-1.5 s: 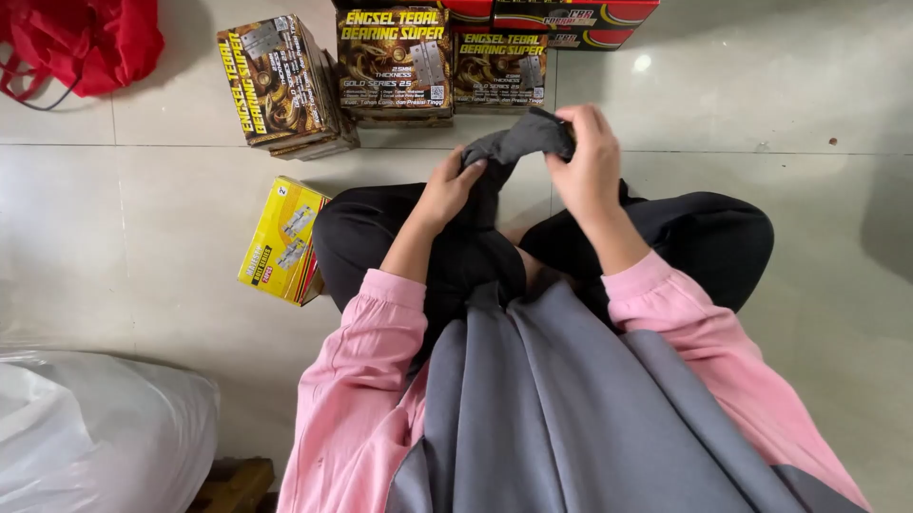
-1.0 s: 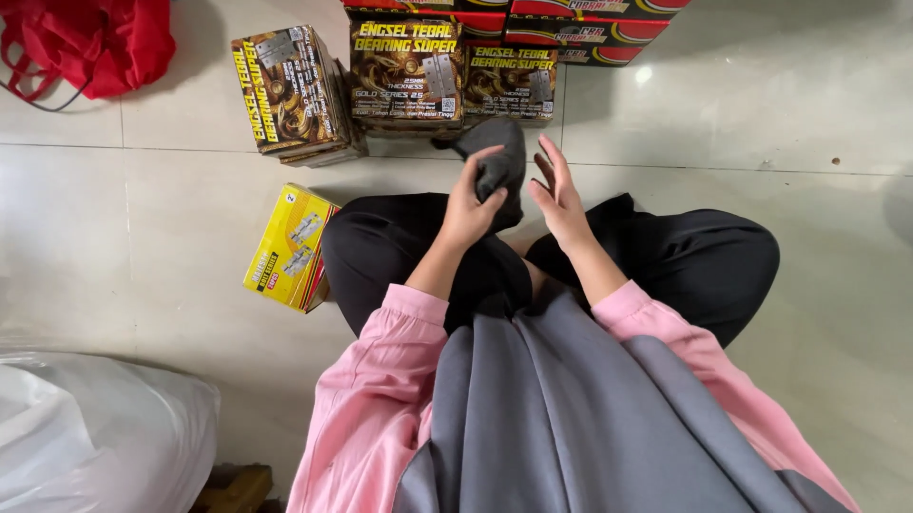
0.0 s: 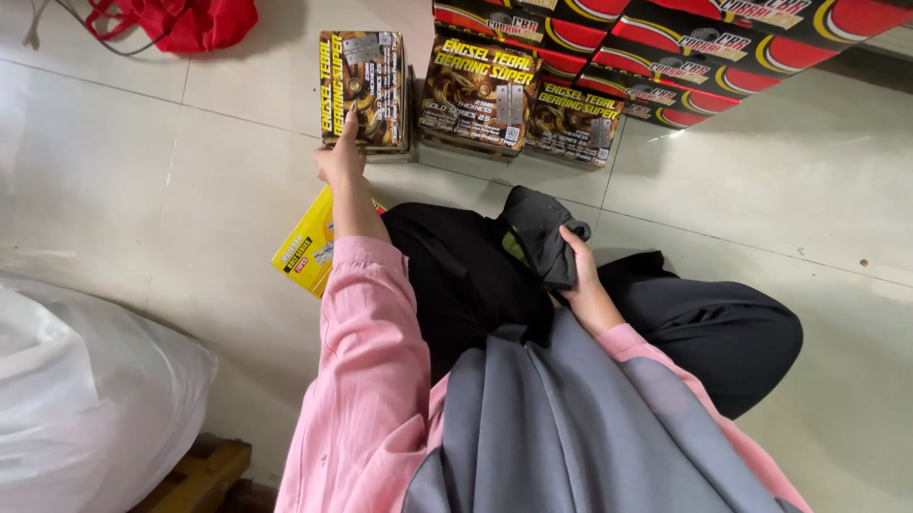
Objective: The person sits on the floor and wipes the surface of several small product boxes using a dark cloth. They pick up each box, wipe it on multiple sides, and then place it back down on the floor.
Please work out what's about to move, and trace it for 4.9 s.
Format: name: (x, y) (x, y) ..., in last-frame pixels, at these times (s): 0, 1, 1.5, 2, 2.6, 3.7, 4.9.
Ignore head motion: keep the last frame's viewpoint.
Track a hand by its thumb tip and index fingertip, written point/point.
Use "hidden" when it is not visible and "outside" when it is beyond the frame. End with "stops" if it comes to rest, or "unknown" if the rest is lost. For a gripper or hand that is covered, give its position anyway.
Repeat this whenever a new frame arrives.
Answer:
dark grey cloth: (542, 232) (538, 232) (539, 234) (538, 234) (537, 220) (599, 182) (567, 230)
brown and gold hinge box: (362, 90) (366, 89) (356, 99) (355, 115) (413, 147) (515, 220) (566, 231)
left hand: (354, 113)/(329, 147) (357, 117)/(346, 151) (338, 123)/(348, 147) (342, 127)/(349, 153) (382, 168)/(378, 154) (457, 204)/(508, 203) (520, 207)/(566, 216)
right hand: (562, 223)/(546, 222) (557, 223)/(543, 223) (556, 225)/(542, 224) (554, 225)/(541, 226) (562, 204)/(542, 208) (614, 192)/(600, 177) (507, 286)/(527, 219)

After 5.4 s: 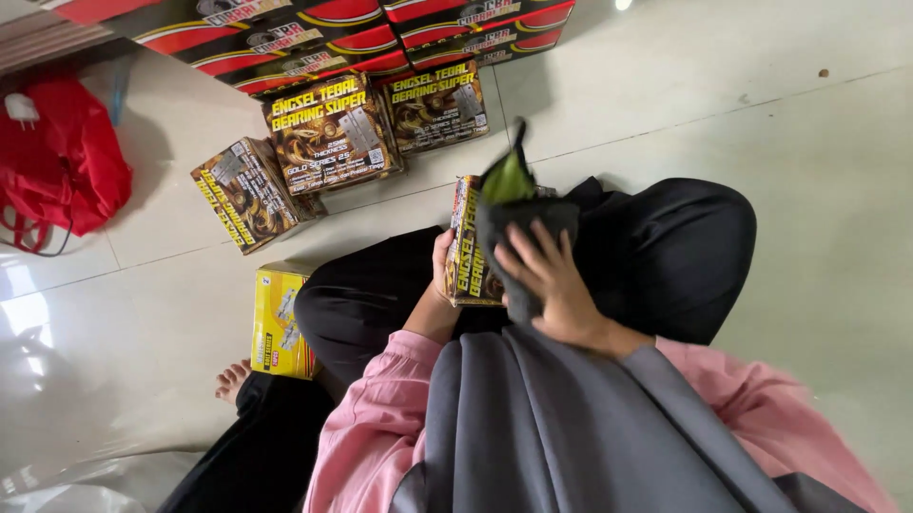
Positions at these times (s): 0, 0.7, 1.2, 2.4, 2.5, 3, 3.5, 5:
dark grey cloth: (524, 228) (763, 249) (738, 210) (718, 185) (740, 200) (736, 228) (663, 205) (473, 229)
brown and gold hinge box: (482, 245) (652, 280) (679, 292) (678, 281) (676, 284) (657, 296) (608, 286) (452, 260)
left hand: (448, 224)/(498, 214) (616, 241)/(673, 257) (648, 241)/(695, 256) (625, 255)/(672, 280) (629, 253)/(678, 280) (611, 256)/(659, 281) (558, 250)/(595, 254) (445, 243)/(463, 234)
right hand: (500, 300)/(492, 252) (687, 300)/(721, 255) (702, 233)/(744, 189) (716, 185)/(721, 201) (748, 193)/(737, 223) (740, 234)/(733, 262) (657, 209)/(657, 211) (476, 280)/(462, 216)

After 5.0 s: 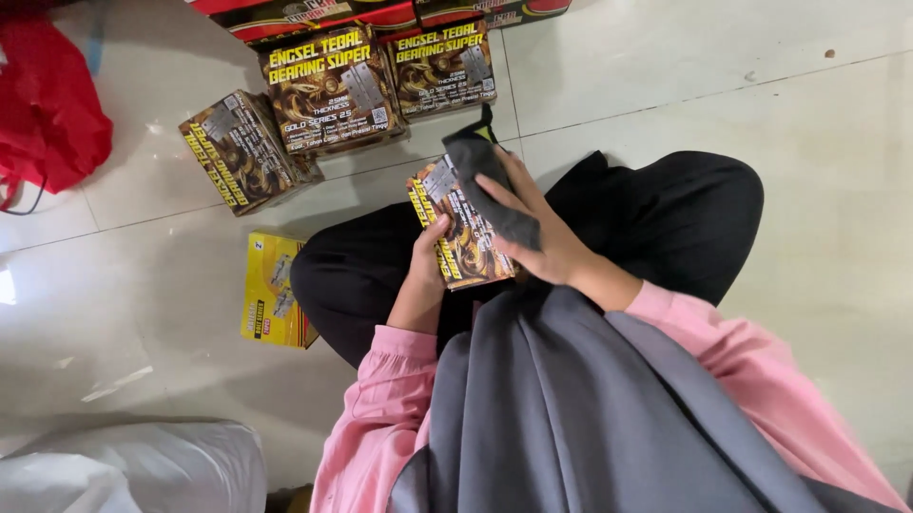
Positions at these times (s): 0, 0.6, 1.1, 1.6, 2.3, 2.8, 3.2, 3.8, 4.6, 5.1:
dark grey cloth: (488, 185) (504, 220) (442, 143) (519, 182) (523, 134) (536, 163) (522, 149) (564, 111) (532, 204) (496, 163)
brown and gold hinge box: (456, 225) (434, 200) (441, 203) (457, 191) (491, 203) (478, 199) (470, 197) (511, 166) (467, 196) (463, 197)
left hand: (451, 207)/(468, 200) (410, 192)/(437, 181) (412, 194)/(436, 183) (441, 200)/(435, 189) (461, 194)/(449, 186) (444, 195)/(450, 187) (432, 200)/(448, 192) (465, 230)/(467, 200) (444, 192)/(466, 184) (443, 192)/(461, 183)
right hand: (489, 238)/(476, 172) (516, 257)/(500, 213) (444, 171)/(429, 126) (496, 208)/(516, 172) (495, 151)/(505, 139) (533, 197)/(525, 147) (522, 182)/(506, 144) (526, 138)/(534, 115) (524, 241)/(523, 188) (492, 195)/(485, 147)

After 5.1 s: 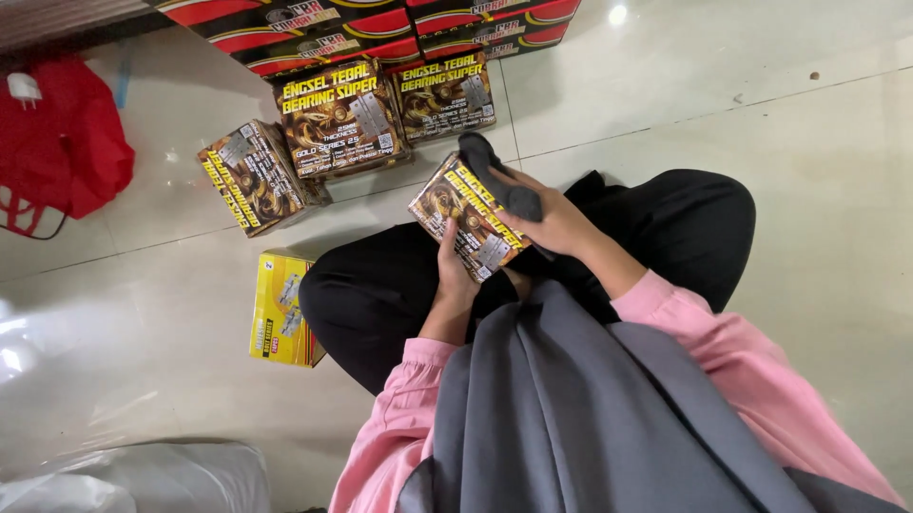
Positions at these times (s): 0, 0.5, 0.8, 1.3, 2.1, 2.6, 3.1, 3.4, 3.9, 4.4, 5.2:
dark grey cloth: (499, 182) (504, 258) (515, 214) (501, 246) (559, 228) (515, 223) (459, 210) (469, 186) (459, 199) (507, 164) (533, 241)
brown and gold hinge box: (468, 217) (456, 206) (457, 200) (451, 197) (513, 188) (461, 219) (458, 268) (467, 243) (451, 259) (475, 244) (456, 194)
left hand: (448, 211)/(466, 203) (438, 207)/(467, 205) (444, 201)/(451, 197) (441, 201)/(446, 191) (480, 180)/(429, 196) (442, 194)/(470, 196) (428, 222)/(462, 217) (424, 227)/(459, 215) (429, 229)/(463, 216) (437, 229)/(473, 222) (437, 175)/(452, 173)
right hand: (495, 212)/(489, 168) (475, 298)/(504, 234) (487, 222)/(523, 182) (463, 226)/(481, 242) (512, 238)/(563, 180) (498, 283)/(516, 226) (443, 278)/(420, 209) (463, 212)/(456, 160) (431, 254)/(422, 193) (502, 146)/(508, 160) (521, 258)/(538, 231)

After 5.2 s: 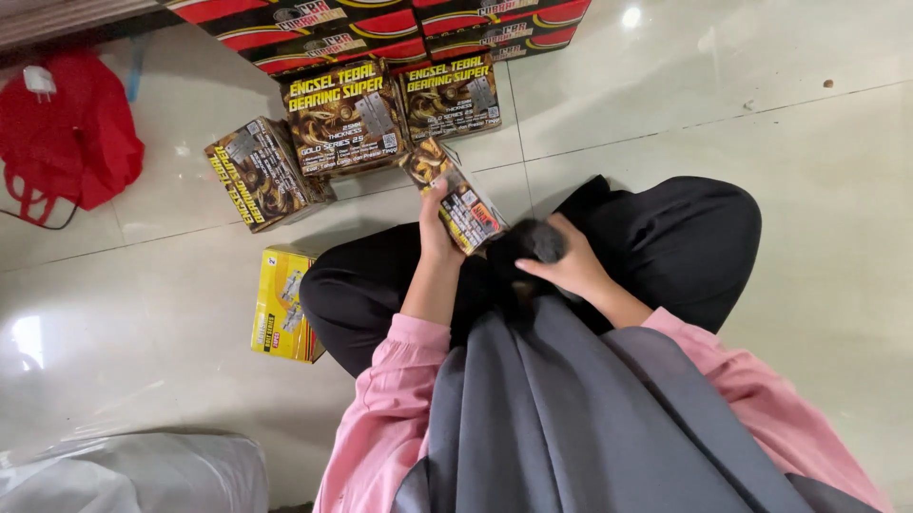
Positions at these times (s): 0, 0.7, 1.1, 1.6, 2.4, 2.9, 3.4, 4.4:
dark grey cloth: (531, 245) (526, 122) (524, 114) (509, 112) (506, 129) (489, 204) (347, 201) (332, 202)
brown and gold hinge box: (454, 197) (461, 84) (459, 83) (441, 81) stops
brown and gold hinge box: (257, 174) (257, 174) (257, 174) (257, 174) (257, 174) (257, 174) (276, 168) (272, 198)
left hand: (436, 177)/(452, 175) (473, 117)/(415, 134) (448, 125)/(456, 140) (440, 130)/(445, 140) (441, 125)/(446, 136) (373, 170)/(360, 157) (272, 192)/(264, 208) (268, 222)/(281, 234)
right hand: (519, 262)/(537, 235) (489, 109)/(506, 105) (492, 103)/(509, 81) (479, 138)/(490, 71) (482, 137)/(509, 77) (478, 202)/(486, 196) (323, 213)/(345, 194) (297, 204)/(332, 187)

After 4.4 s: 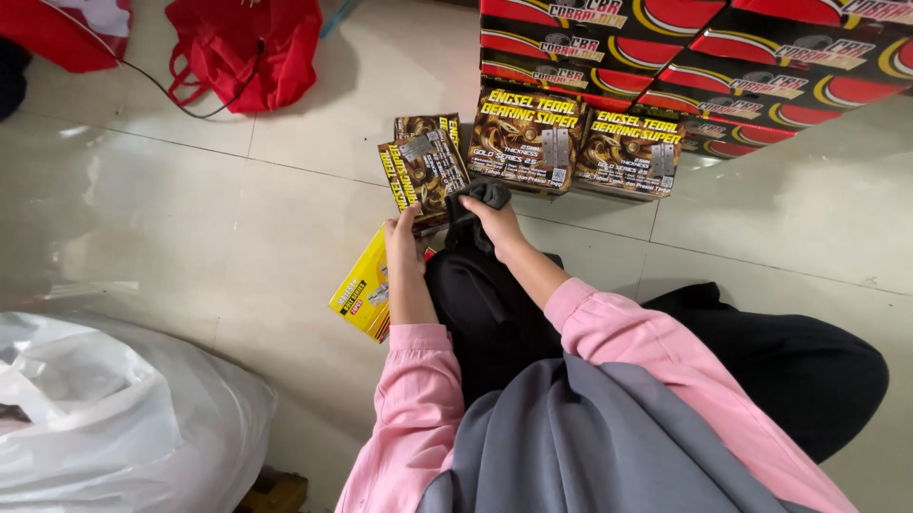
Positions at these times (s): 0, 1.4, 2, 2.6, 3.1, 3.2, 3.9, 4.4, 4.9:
dark grey cloth: (478, 207) (672, 348) (776, 311) (663, 275) (630, 251) (624, 243) (696, 274) (618, 229) (717, 245)
brown and gold hinge box: (425, 180) (614, 284) (600, 274) (585, 271) (589, 312) (587, 305) (596, 286) (590, 298) (603, 291)
left hand: (420, 201)/(415, 215) (593, 249)/(661, 280) (559, 248)/(605, 256) (557, 256)/(600, 261) (551, 257)/(591, 262) (553, 258)/(593, 265) (564, 272)/(599, 273) stops
right hand: (454, 196)/(478, 192) (640, 341)/(650, 298) (771, 292)/(786, 278) (603, 314)/(651, 256) (554, 288)/(574, 234) (561, 260)/(582, 217) (671, 283)/(699, 240) (573, 224)/(591, 214) (713, 256)/(719, 224)

